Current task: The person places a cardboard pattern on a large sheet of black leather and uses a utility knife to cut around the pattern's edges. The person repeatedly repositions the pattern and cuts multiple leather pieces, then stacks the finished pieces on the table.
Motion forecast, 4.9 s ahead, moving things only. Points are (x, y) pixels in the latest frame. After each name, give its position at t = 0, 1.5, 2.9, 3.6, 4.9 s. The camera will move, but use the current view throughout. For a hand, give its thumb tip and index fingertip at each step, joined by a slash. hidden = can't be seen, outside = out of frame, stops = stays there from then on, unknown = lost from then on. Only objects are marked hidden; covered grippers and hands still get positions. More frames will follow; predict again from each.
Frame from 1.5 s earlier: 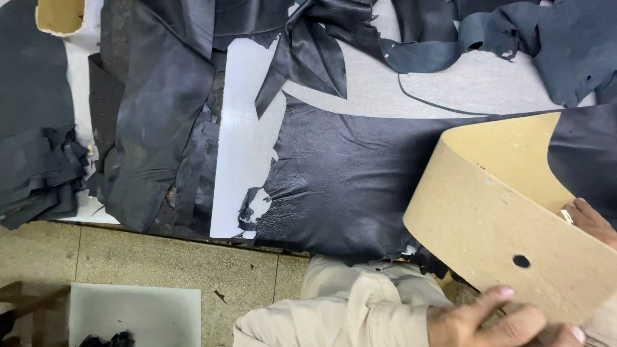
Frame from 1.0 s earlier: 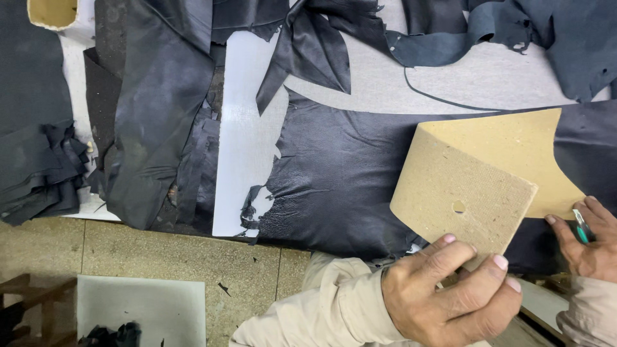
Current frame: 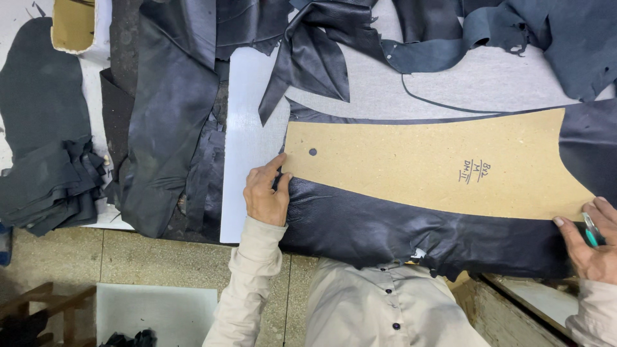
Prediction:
tan cardboard pattern: (443, 167) (430, 169) (414, 177) (370, 171) (416, 170)
green utility knife: (590, 230) outside (593, 301) outside (591, 309)
left hand: (287, 177)/(281, 156) (300, 174)/(282, 143) (282, 184)/(265, 151) (273, 181)/(256, 148) (282, 172)/(266, 140)
right hand: (558, 224)/(562, 216) (598, 258)/outside (567, 272)/(580, 257) (509, 342)/(509, 322) (579, 294)/(585, 260)

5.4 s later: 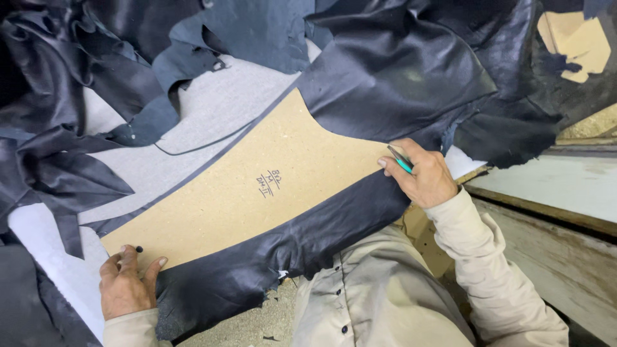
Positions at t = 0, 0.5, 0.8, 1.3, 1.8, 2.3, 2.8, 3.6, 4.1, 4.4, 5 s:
tan cardboard pattern: (251, 193) (237, 207) (244, 200) (252, 193) stops
green utility knife: (401, 162) (449, 271) (398, 265) (407, 174) (406, 174) (401, 166) (410, 144) (407, 155) (403, 153) (411, 151) (415, 137)
left hand: (163, 262)/(129, 247) (165, 263)/(129, 248) (165, 264)/(130, 249) (170, 264)/(134, 249) (172, 263)/(136, 249) (169, 262)/(133, 249) (187, 258)/(130, 251) (178, 264)/(122, 255) (180, 263)/(122, 255) (179, 261)/(122, 253) (180, 252)/(124, 246)
right hand: (384, 162)/(390, 152) (367, 281)/(367, 259) (386, 240)/(388, 220) (391, 169)/(393, 149) (401, 165)/(391, 150) (397, 158)/(389, 142) (391, 147)/(399, 134) (381, 156)/(389, 147) (381, 162)/(393, 135) (385, 157)/(393, 141) (385, 158)/(390, 148)

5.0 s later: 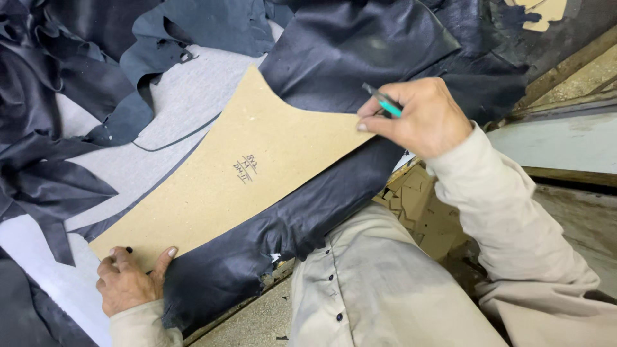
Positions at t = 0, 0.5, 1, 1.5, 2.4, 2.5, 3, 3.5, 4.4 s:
green utility knife: (385, 102) (380, 132) (381, 134) (380, 133) (170, 272) (155, 273) (201, 259) (285, 227) (454, 75)
left hand: (175, 254)/(119, 254) (179, 254)/(121, 251) (183, 255)/(123, 252) (183, 252)/(123, 250) (171, 233)/(188, 186) (179, 222)/(193, 185) (185, 234)/(194, 189) (287, 170)/(302, 140) (258, 176)/(297, 155)
right hand: (359, 127)/(363, 117) (367, 132)/(363, 113) (370, 133)/(363, 112) (370, 131)/(363, 110) (190, 270)/(161, 270) (178, 273)/(150, 271) (173, 278)/(153, 269) (256, 269)/(258, 269) (424, 119)/(400, 105)

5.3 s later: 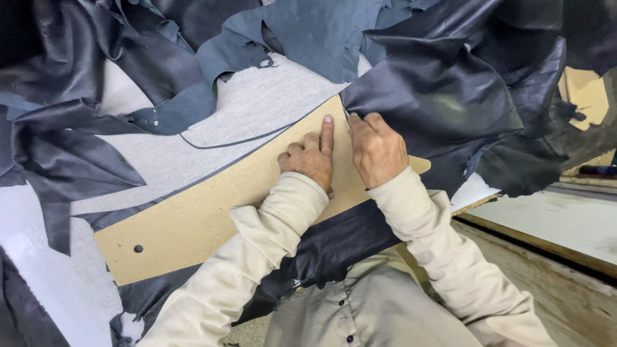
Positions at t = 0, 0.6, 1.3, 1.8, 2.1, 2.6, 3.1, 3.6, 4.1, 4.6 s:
green utility knife: (348, 116) (433, 164) (428, 175) (420, 179) (182, 207) (224, 185) (407, 63) (306, 219) (231, 254) (161, 287)
left hand: (329, 196)/(325, 118) (318, 203)/(313, 120) (320, 200)/(315, 118) (309, 200)/(300, 167) (251, 228)/(182, 214) (258, 234)/(194, 224) (247, 242)/(165, 232) (189, 231)/(174, 209) (243, 175)/(225, 163) (202, 225)/(243, 171)
right hand: (355, 130)/(353, 115) (449, 182)/(433, 159) (428, 193)/(430, 178) (415, 187)/(417, 177) (203, 208)/(179, 203) (184, 216)/(161, 201) (371, 95)/(347, 87) (309, 229)/(303, 209) (152, 257)/(142, 240) (171, 308)/(160, 288)

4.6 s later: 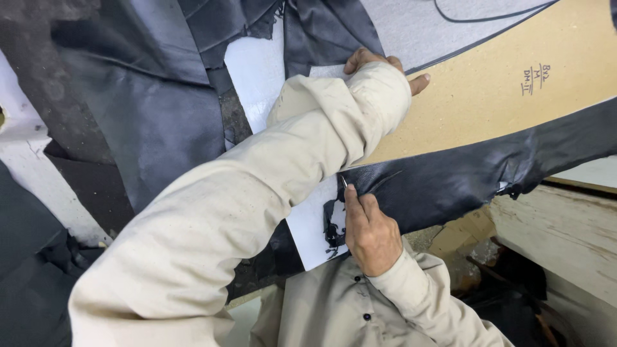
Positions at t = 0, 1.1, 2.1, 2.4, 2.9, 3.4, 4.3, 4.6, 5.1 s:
tan cardboard pattern: (496, 96) outside outside stops
green utility knife: (346, 185) (437, 196) (455, 191) (454, 194) (436, 143) (384, 186) (416, 221) (413, 211) (414, 258)
black leather sleeve panel: hidden (460, 89) (449, 103) (419, 110) (431, 100) (445, 113) (461, 111) stops
black leather sleeve panel: (154, 111) (154, 111) (154, 111) (154, 111) (154, 111) (179, 124) (166, 126) (171, 148) (402, 298)
left hand: (373, 131)/(423, 76) (340, 67)/outside (289, 135)/(273, 133) (281, 165)/(247, 132) (289, 177)/(260, 156) (176, 139)/(125, 148) (129, 128)/(111, 134) (170, 170)/(146, 159) (327, 282)/(343, 260)
right hand: (354, 208)/(351, 184) (424, 194)/(424, 187) (436, 184)/(436, 178) (439, 186)/(444, 177) (410, 146)/(431, 111) (366, 193)/(370, 153) (398, 210)/(407, 182) (389, 208)/(393, 177) (408, 299)/(379, 260)

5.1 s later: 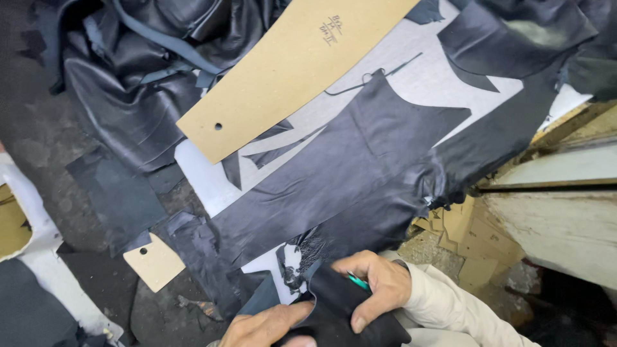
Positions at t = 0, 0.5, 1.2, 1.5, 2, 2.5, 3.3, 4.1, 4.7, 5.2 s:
green utility knife: (357, 280) (477, 139) (441, 108) (451, 107) (462, 122) (464, 193) (489, 208) (512, 106) (502, 90) (525, 71)
ragged black leather sheet: (405, 198) (405, 198) (405, 198) (405, 198) (405, 198) (405, 198) (403, 189) (406, 165) (392, 134) (396, 133)
black leather sleeve panel: (337, 164) (337, 164) (337, 164) (337, 164) (347, 158) (236, 261) hidden hidden hidden hidden
black leather sleeve panel: (333, 313) (356, 191) (330, 168) (341, 170) (355, 158) (259, 234) hidden hidden hidden hidden
left hand: (293, 323)/(302, 298) (245, 253)/(244, 239) (221, 239)/(195, 217) (230, 237)/(202, 216) (279, 234)/(218, 205) (112, 266)/(77, 225) (301, 238)/(283, 210) (246, 196)/(234, 193) (300, 183)/(275, 155) (344, 193)/(314, 152)
right hand: (356, 320)/(329, 290) (436, 146)/(453, 134) (423, 119)/(435, 103) (426, 125)/(449, 111) (429, 126)/(436, 121) (409, 196)/(409, 174) (472, 198)/(481, 182) (493, 121)/(503, 100) (484, 97)/(503, 71) (502, 75)/(520, 74)

